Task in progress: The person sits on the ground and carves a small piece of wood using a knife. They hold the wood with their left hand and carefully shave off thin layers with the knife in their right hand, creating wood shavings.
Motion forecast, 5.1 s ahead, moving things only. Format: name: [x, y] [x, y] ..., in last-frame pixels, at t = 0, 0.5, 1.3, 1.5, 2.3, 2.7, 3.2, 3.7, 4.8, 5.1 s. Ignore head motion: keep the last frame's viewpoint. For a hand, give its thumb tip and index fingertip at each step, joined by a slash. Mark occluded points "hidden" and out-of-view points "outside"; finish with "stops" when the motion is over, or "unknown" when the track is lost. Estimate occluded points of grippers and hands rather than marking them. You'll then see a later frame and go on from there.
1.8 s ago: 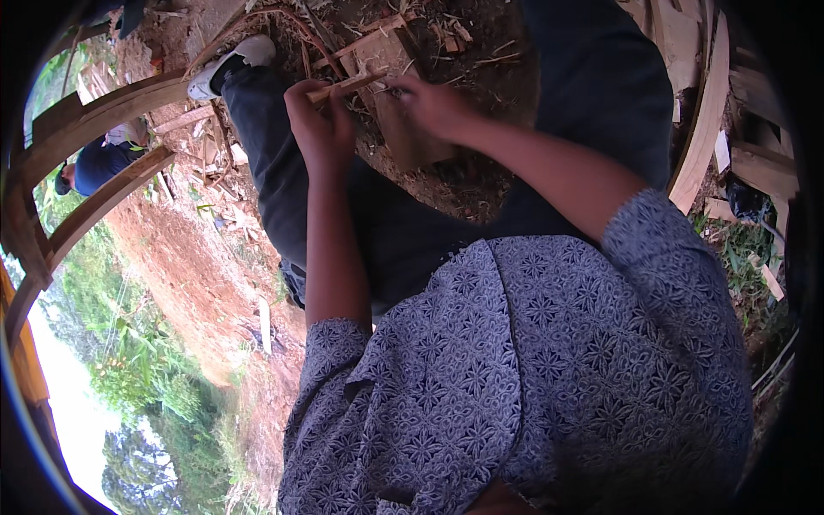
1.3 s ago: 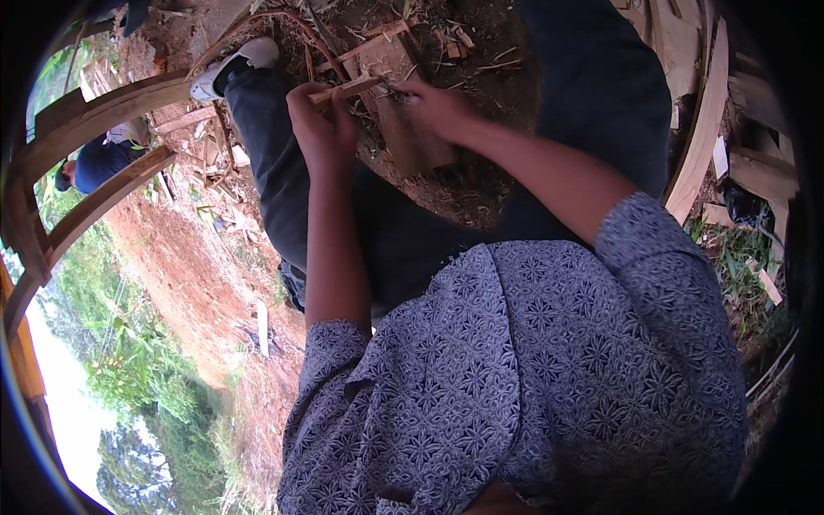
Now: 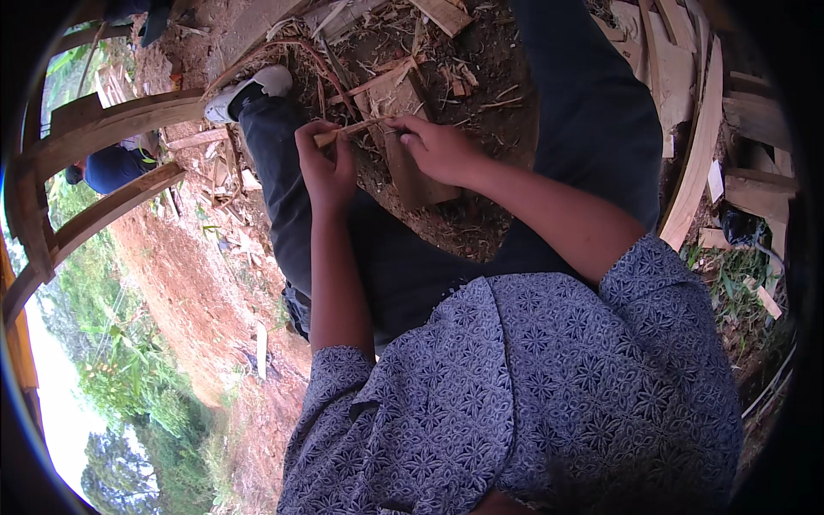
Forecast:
small flat wooden stick: [349, 129] [353, 127] [352, 123] [344, 127] [359, 124] [360, 124] [357, 123] [350, 124] [426, 230] [422, 178]
carving knife with pale handle: [395, 127] [407, 123] [402, 129] [396, 126] [420, 123] [420, 122] [418, 120] [389, 120] [449, 169] [431, 133]
left hand: [342, 130]/[330, 126] [351, 129]/[336, 124] [340, 124]/[325, 124] [333, 126]/[318, 129] [355, 120]/[341, 118] [357, 124]/[343, 119] [354, 122]/[339, 119] [346, 119]/[329, 121] [394, 176]/[376, 159] [426, 197]/[419, 178]
right hand: [406, 138]/[393, 123] [426, 131]/[415, 120] [410, 134]/[399, 115] [407, 134]/[401, 121] [424, 130]/[439, 138] [419, 129]/[435, 136] [421, 131]/[437, 138] [398, 130]/[416, 138] [425, 226]/[450, 212] [415, 176]/[433, 161]

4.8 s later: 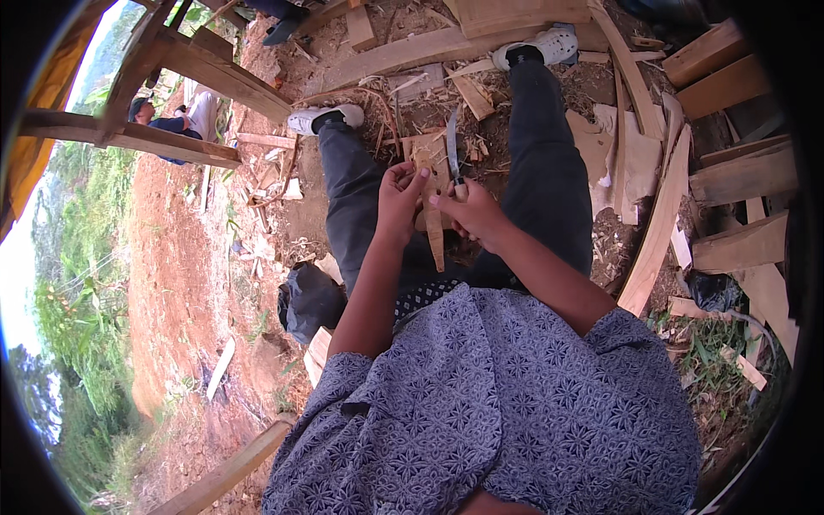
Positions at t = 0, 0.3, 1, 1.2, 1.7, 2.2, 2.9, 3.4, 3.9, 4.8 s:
small flat wooden stick: [431, 214] [436, 198] [416, 191] [417, 198] [424, 201] [425, 200] [428, 196] [426, 196] [432, 198] [429, 205]
carving knife with pale handle: [456, 167] [450, 170] [440, 192] [437, 200] [435, 201] [433, 195] [442, 199] [435, 196] [444, 200] [443, 206]
left hand: [422, 170]/[412, 165] [436, 203]/[433, 200] [412, 195]/[406, 202] [404, 207]/[398, 213] [415, 216]/[411, 220] [417, 214]/[413, 219] [419, 206]/[417, 210] [420, 206]/[417, 207] [419, 208]/[417, 211] [424, 220]/[414, 219]
right hand: [433, 199]/[451, 200] [431, 196]/[446, 192] [445, 196]/[454, 204] [445, 201]/[454, 214] [443, 204]/[450, 221] [437, 192]/[448, 204] [449, 200]/[457, 212] [440, 193]/[449, 202] [448, 198]/[462, 208] [449, 208]/[463, 225]

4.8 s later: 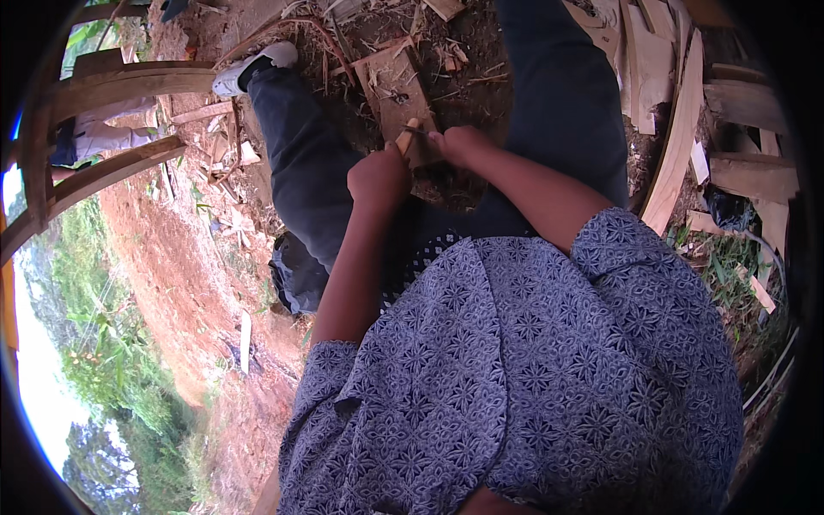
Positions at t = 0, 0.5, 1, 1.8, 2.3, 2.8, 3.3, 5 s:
small flat wooden stick: [404, 140] [406, 141] [400, 141] [397, 138] [404, 140] [398, 141] [398, 139] [358, 100]
carving knife with pale handle: [421, 131] [420, 131] [420, 136] [416, 123] [423, 114] [419, 133] [419, 131] [378, 109]
left hand: [403, 161]/[391, 161] [407, 164]/[396, 162] [397, 154]/[386, 168] [392, 154]/[386, 165] [401, 165]/[396, 174] [393, 152]/[388, 166] [393, 155]/[386, 164] [357, 103]/[349, 94]
right hand: [430, 134]/[450, 148] [428, 130]/[448, 137] [428, 138]/[449, 155] [425, 124]/[442, 128] [431, 115]/[451, 120] [430, 135]/[452, 147] [427, 134]/[446, 141] [411, 138]/[393, 101]

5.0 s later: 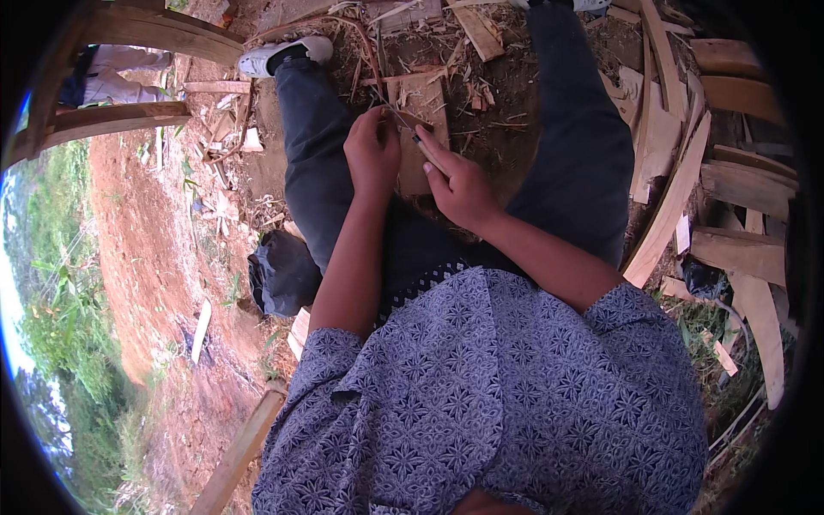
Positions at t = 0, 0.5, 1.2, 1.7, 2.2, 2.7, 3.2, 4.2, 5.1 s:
carving knife with pale handle: [411, 131] [411, 129] [410, 128] [439, 135] [433, 138] [431, 131] [426, 110] [423, 127] [420, 128]
left hand: [390, 120]/[385, 109] [392, 121]/[384, 120] [393, 124]/[383, 125] [395, 125]/[384, 127] [394, 126]/[383, 128] [396, 124]/[387, 123] [398, 125]/[385, 128] [399, 126]/[389, 126] [378, 119]/[366, 130]

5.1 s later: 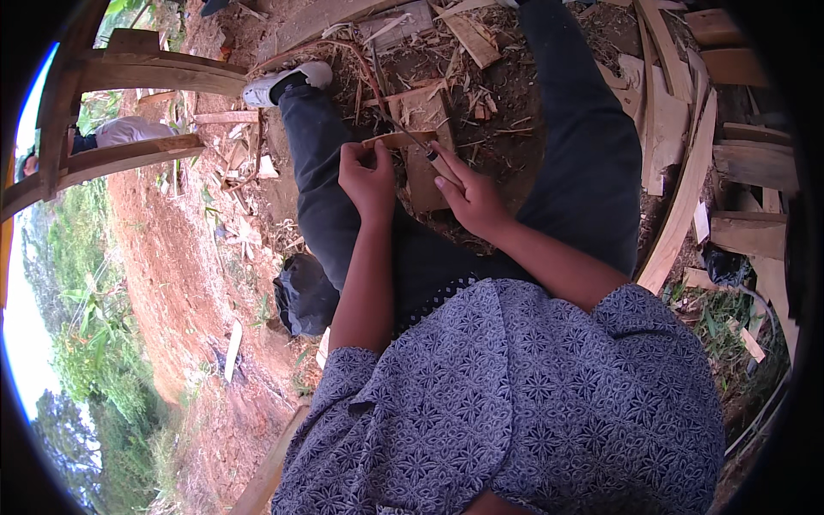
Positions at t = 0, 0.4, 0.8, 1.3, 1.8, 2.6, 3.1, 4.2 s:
carving knife with pale handle: [422, 147] [442, 151] [421, 143] [421, 137] [414, 148] [444, 135] [441, 139] [428, 147]
right hand: [442, 182]/[438, 148] [449, 172]/[441, 147] [444, 171]/[437, 143] [445, 170]/[439, 141] [442, 174]/[433, 147] [449, 175]/[445, 145] [460, 159]/[452, 147] [442, 165]/[435, 139]

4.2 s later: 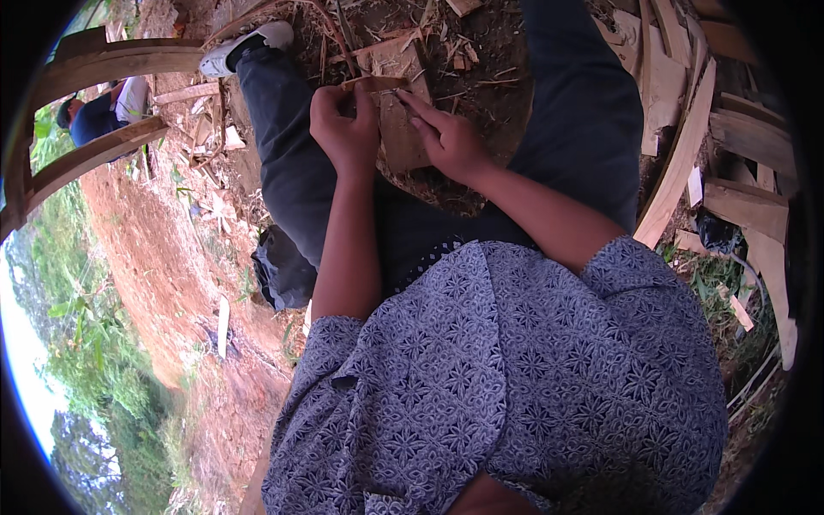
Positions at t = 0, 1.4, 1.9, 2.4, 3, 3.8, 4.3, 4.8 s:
carving knife with pale handle: [402, 102] [422, 95] [417, 88] [408, 93] [403, 92] [418, 88] [423, 82] [417, 97]
right hand: [418, 120]/[409, 92] [433, 112]/[427, 91] [423, 111]/[418, 87] [419, 111]/[411, 84] [420, 116]/[417, 85] [422, 113]/[422, 86] [436, 107]/[431, 84] [426, 114]/[421, 89]

